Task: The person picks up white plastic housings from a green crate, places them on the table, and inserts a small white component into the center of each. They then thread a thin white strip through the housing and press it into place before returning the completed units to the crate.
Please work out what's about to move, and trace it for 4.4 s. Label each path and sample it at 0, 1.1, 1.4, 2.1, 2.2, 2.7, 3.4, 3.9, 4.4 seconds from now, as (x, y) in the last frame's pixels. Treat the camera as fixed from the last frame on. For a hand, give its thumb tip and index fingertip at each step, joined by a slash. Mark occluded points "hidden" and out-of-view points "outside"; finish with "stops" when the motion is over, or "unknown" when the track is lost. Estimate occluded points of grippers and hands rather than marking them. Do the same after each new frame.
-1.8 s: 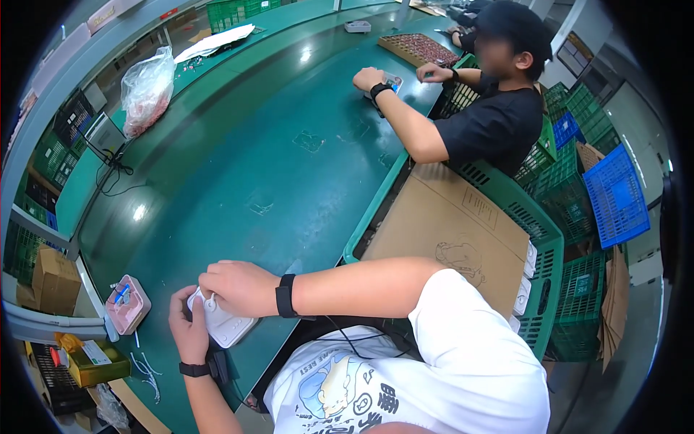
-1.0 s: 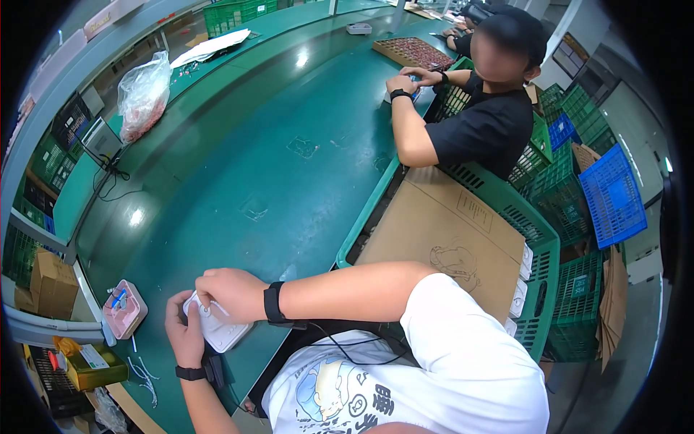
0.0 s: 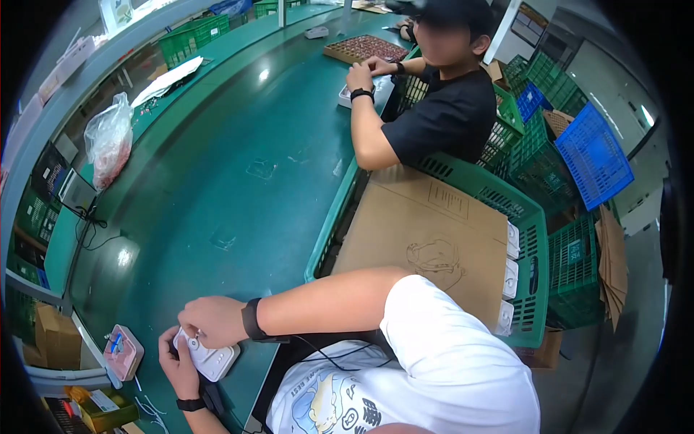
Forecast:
right hand: (201, 334)/(198, 333) (202, 335)/(193, 330) (201, 332)/(194, 329) (201, 327)/(194, 325) (204, 322)/(195, 318) (205, 324)/(188, 316) (203, 324)/(189, 306) (206, 325)/(192, 323) (207, 328)/(195, 334)

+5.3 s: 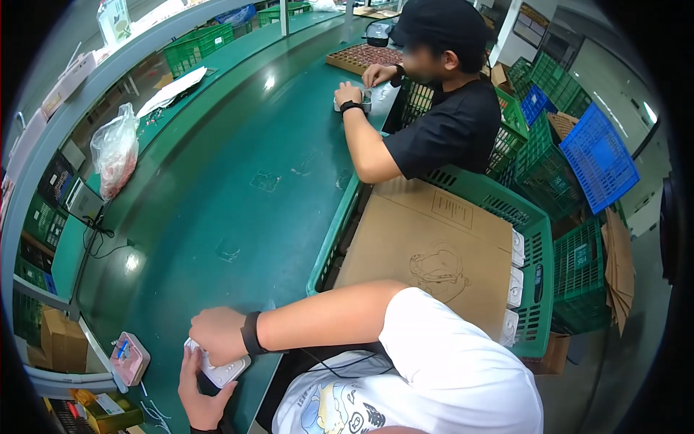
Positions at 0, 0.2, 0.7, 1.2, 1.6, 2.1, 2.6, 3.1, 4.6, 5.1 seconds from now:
white plastic housing with blue battery: (220, 365) (224, 367) (223, 361) (214, 366) (216, 343) (218, 360) (187, 353) (239, 203) (281, 149) (281, 149)
brown cardboard sheet: (429, 247) (429, 247) (429, 247) (429, 247) (429, 247) (429, 247) (429, 247) (429, 247) (556, 271) (642, 315)
left hand: (229, 386)/(191, 348) (229, 385)/(204, 354) (234, 384)/(209, 356) (221, 379)/(206, 361) (217, 357)/(210, 355) (214, 354)/(202, 346) (188, 360)/(188, 341) (200, 364)/(208, 348) (239, 337)/(236, 321) (228, 331)/(230, 323)
right hand: (215, 357)/(211, 344) (205, 356)/(202, 344) (213, 354)/(213, 342) (218, 355)/(220, 343) (210, 336)/(219, 330) (211, 339)/(224, 333) (203, 360)/(167, 337) (240, 227)/(248, 182) (634, 274)/(627, 268) (620, 342)/(620, 338)

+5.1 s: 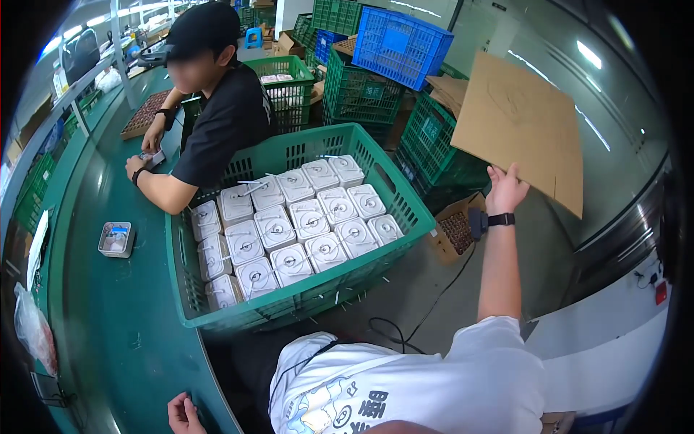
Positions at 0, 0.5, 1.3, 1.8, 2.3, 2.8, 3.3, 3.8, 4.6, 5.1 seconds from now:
brown cardboard sheet: (523, 125) (473, 112) stops
white plastic housing with strip: (320, 175) (320, 175) (320, 175) (325, 173) (193, 280) outside outside stops
white plastic housing with strip: (346, 169) (346, 169) (346, 169) (354, 169) (225, 236) (171, 405) (185, 424) stops
white plastic housing with strip: (266, 193) (266, 193) (266, 193) (266, 193) (266, 193) (266, 193) (266, 193) (266, 193) (259, 209) (141, 359)
white plastic housing with strip: (294, 186) (294, 186) (294, 186) (294, 186) (294, 186) (294, 186) (294, 186) (303, 186) (298, 187) (142, 316)
left hand: (185, 400)/(183, 393) (195, 400)/(188, 395) (203, 401)/(194, 396) (204, 400)/(194, 395) (215, 397)/(202, 395) (260, 400)/(252, 400) (260, 401)/(250, 398) (258, 400)/(248, 394) (258, 402)/(248, 395) (256, 390)/(247, 385)
right hand: (518, 161)/(518, 158) (438, 112)/(430, 112) (342, 177)/(346, 168) (338, 171)/(340, 167) (231, 262)/(227, 256) outside (267, 191)/(272, 185) (284, 194)/(292, 188) (278, 212)/(284, 200) (153, 352)/(145, 336)

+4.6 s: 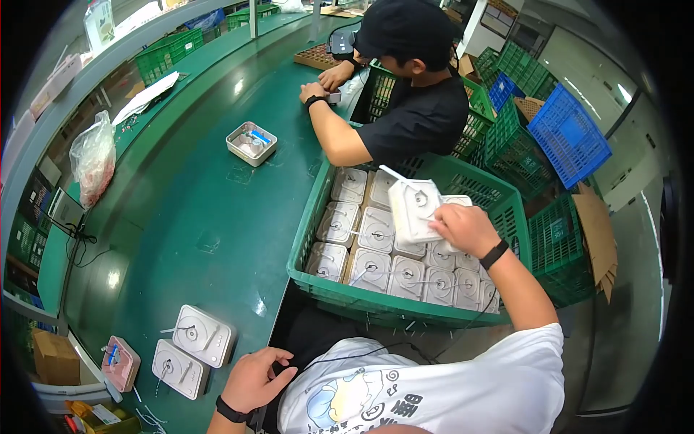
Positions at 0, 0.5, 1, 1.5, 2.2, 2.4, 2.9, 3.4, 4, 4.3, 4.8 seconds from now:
white plastic housing with strip: (415, 210) (202, 269) (199, 313) stops
white plastic housing with strip: (455, 215) (239, 230) (222, 265) (235, 264) stops
white plastic housing with strip: (383, 189) (383, 189) (383, 189) (383, 189) (378, 189) (384, 191) (396, 212) (218, 231) (143, 327) stops
white plastic housing with strip: hidden hidden hidden hidden hidden hidden (429, 235) (262, 186) (145, 280) (152, 288) (152, 288)
left hand: (294, 373)/(287, 360) (299, 361)/(292, 351) (300, 365)/(292, 356) (297, 358)/(290, 354) (294, 352)/(287, 349) (296, 353)/(288, 350) (296, 352)/(288, 348) (255, 363)/(230, 342) (229, 380)/(190, 356) (225, 383)/(187, 359) (206, 248)/(201, 236)
right hand: (429, 224)/(440, 217) (227, 269)/(229, 250) (217, 304)/(211, 286) (394, 194)/(398, 192) (356, 187)/(363, 183) (364, 177)/(366, 174) (417, 215)/(426, 217) (261, 222)/(265, 212) (149, 313)/(148, 303) (164, 259)/(164, 253) (233, 255)/(229, 248)

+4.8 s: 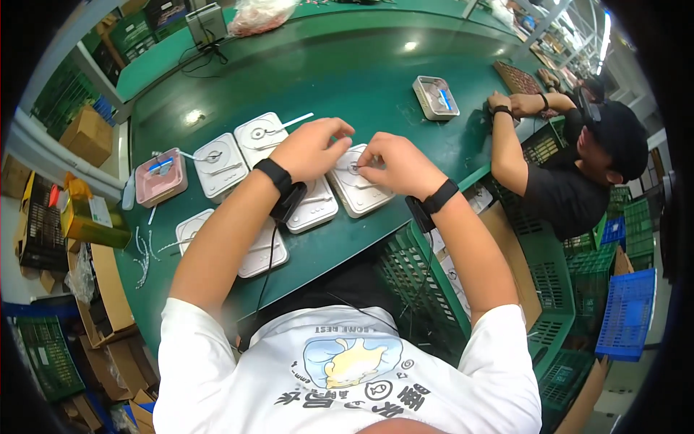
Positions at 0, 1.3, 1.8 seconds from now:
white plastic housing with strip: (361, 181) (356, 185) (347, 175)
left hand: (347, 146)/(346, 134) (335, 162)/(335, 158) (321, 152)/(320, 147)

